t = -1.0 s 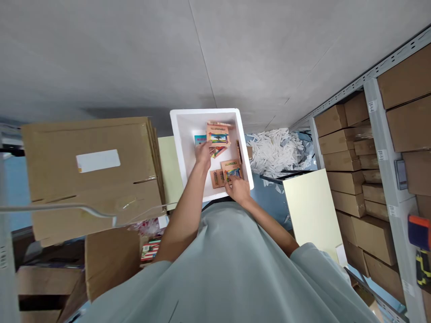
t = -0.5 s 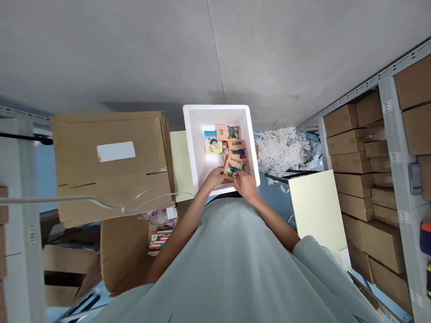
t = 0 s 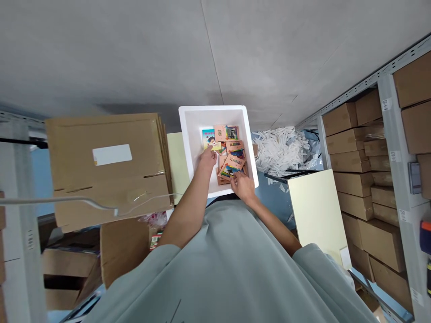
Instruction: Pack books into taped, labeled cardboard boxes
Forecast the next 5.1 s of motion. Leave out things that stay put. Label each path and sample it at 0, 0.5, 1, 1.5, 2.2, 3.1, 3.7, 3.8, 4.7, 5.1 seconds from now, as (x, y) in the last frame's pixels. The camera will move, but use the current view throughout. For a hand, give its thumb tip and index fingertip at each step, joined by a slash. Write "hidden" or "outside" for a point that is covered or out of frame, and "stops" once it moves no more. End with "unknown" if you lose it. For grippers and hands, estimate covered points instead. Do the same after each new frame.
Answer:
blue and yellow children's book: (210, 137) (210, 132) (234, 165) (284, 202) (371, 292) (430, 297) (425, 297) (426, 301) outside (426, 319)
right hand: (231, 178)/(233, 177) (230, 177)/(233, 176) (244, 173)/(240, 173) (288, 212)/(278, 208) (355, 291)/(343, 274) (398, 280)/(392, 269) (409, 291)/(386, 270) (407, 290)/(387, 271) (412, 308)/(385, 288) (410, 309)/(383, 291)

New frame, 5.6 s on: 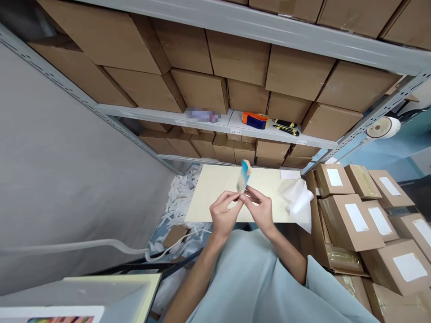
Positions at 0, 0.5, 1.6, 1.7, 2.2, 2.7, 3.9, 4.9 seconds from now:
blue and yellow children's book: (244, 177) (245, 185) (246, 181) (244, 181) (236, 175) (245, 178) (231, 184) (211, 173)
left hand: (242, 194)/(244, 193) (235, 192)/(235, 192) (235, 184)/(234, 179) (236, 185)/(237, 184) (232, 181)/(230, 184) (238, 187)/(237, 182) (218, 184)/(219, 187) (222, 179)/(223, 180)
right hand: (243, 194)/(243, 187) (252, 186)/(251, 195) (252, 181)/(250, 190) (252, 181)/(250, 190) (254, 179)/(251, 175) (249, 181)/(249, 190) (228, 180)/(230, 183) (249, 184)/(249, 182)

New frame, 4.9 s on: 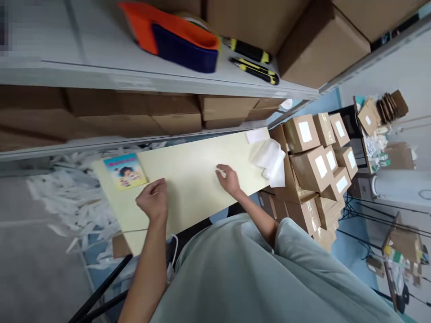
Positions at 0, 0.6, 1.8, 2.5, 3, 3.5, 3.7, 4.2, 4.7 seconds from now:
blue and yellow children's book: (125, 171) (125, 171) (125, 171) (125, 171) (125, 171) (135, 170) (159, 190) (172, 207) (172, 208)
roll of white foam wrap: (271, 160) (274, 165) (268, 160) (269, 160) (266, 168) stops
left hand: (164, 180)/(166, 179) (270, 164)/(270, 164) (230, 173)/(211, 166) (226, 184)/(201, 179) (151, 199)/(136, 195) (126, 186)/(130, 190) (152, 206)/(154, 207) (164, 218)/(166, 218) (161, 216)/(161, 218)
right hand: (216, 171)/(214, 168) (279, 177)/(282, 172) (266, 166)/(271, 154) (264, 166)/(272, 154) (155, 195)/(147, 184) (142, 184)/(151, 177) (162, 196)/(175, 191) (184, 207)/(186, 206) (184, 207)/(187, 204)

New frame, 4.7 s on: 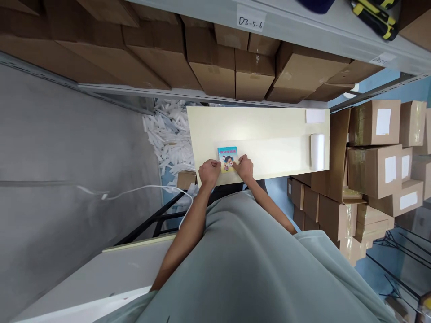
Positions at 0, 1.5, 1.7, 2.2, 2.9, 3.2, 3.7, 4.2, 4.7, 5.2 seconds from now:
blue and yellow children's book: (228, 160) (243, 161) (244, 160) (248, 156) stops
yellow and black utility knife: (374, 18) (374, 18) (374, 18) (374, 18) (374, 18) (374, 18) (357, 32) (277, 152) (265, 150) (261, 148)
left hand: (219, 163)/(219, 165) (250, 154)/(252, 153) (252, 152)/(253, 153) (260, 150)/(262, 150) (293, 153)/(295, 142) (317, 95)/(322, 74) (267, 115)/(264, 105) (257, 154)/(256, 147) (256, 156)/(258, 144) (256, 156)/(258, 143)
right hand: (235, 163)/(238, 161) (253, 165)/(252, 165) (253, 165)/(253, 166) (270, 158)/(269, 157) (310, 147)/(317, 136) (346, 65)/(365, 35) (360, 46)/(356, 23) (276, 156)/(276, 148) (267, 157)/(267, 143) (259, 154)/(260, 141)

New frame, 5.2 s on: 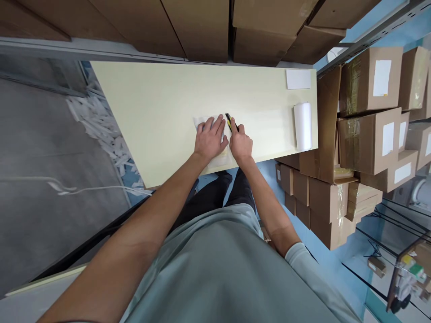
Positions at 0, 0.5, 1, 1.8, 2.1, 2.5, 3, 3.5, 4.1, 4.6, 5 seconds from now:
blue and yellow children's book: (210, 140) (210, 140) (210, 140) (210, 140) (210, 140) (210, 140) (214, 141) (209, 139) (154, 117) (158, 94) (158, 107)
cut sheet of translucent foam wrap: (211, 142) (211, 142) (211, 142) (211, 142) (211, 142) (211, 142) (215, 143) (210, 141) (157, 122) (160, 97) (161, 112)
yellow and black utility knife: (232, 126) (234, 132) (241, 157) (285, 107) outside outside outside outside stops
left hand: (226, 137)/(227, 119) (227, 138)/(228, 119) (228, 139)/(228, 119) (244, 91)/(251, 77) outside (208, 44)/(206, 28) (208, 141)/(200, 141) (202, 139)/(197, 139) (128, 126)/(126, 127) (149, 107)/(145, 108) unknown
right hand: (230, 134)/(229, 116) (232, 141)/(230, 124) (244, 169)/(238, 152) (287, 119)/(289, 106) outside outside (233, 161)/(222, 158) (229, 153)/(226, 155) (162, 113)/(183, 120) (138, 83)/(148, 106) (130, 110)/(140, 121)

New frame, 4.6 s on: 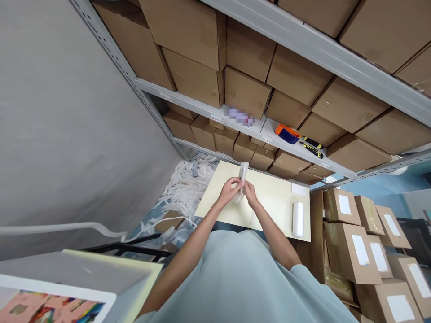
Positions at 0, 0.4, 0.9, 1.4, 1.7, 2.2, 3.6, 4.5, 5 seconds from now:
blue and yellow children's book: (242, 180) (237, 183) (227, 180) (222, 177) (224, 176) (224, 176) (224, 176) hidden hidden
cut sheet of translucent foam wrap: (242, 181) (237, 185) (227, 181) (223, 178) (224, 176) (224, 176) (224, 176) hidden hidden
flattened cardboard box with white label: hidden hidden hidden hidden hidden hidden hidden outside (278, 205)
right hand: (243, 178)/(238, 183) (236, 183)/(232, 186) (224, 181)/(227, 182) (223, 181)/(227, 180) (213, 198)/(215, 194) outside/(124, 314) unknown

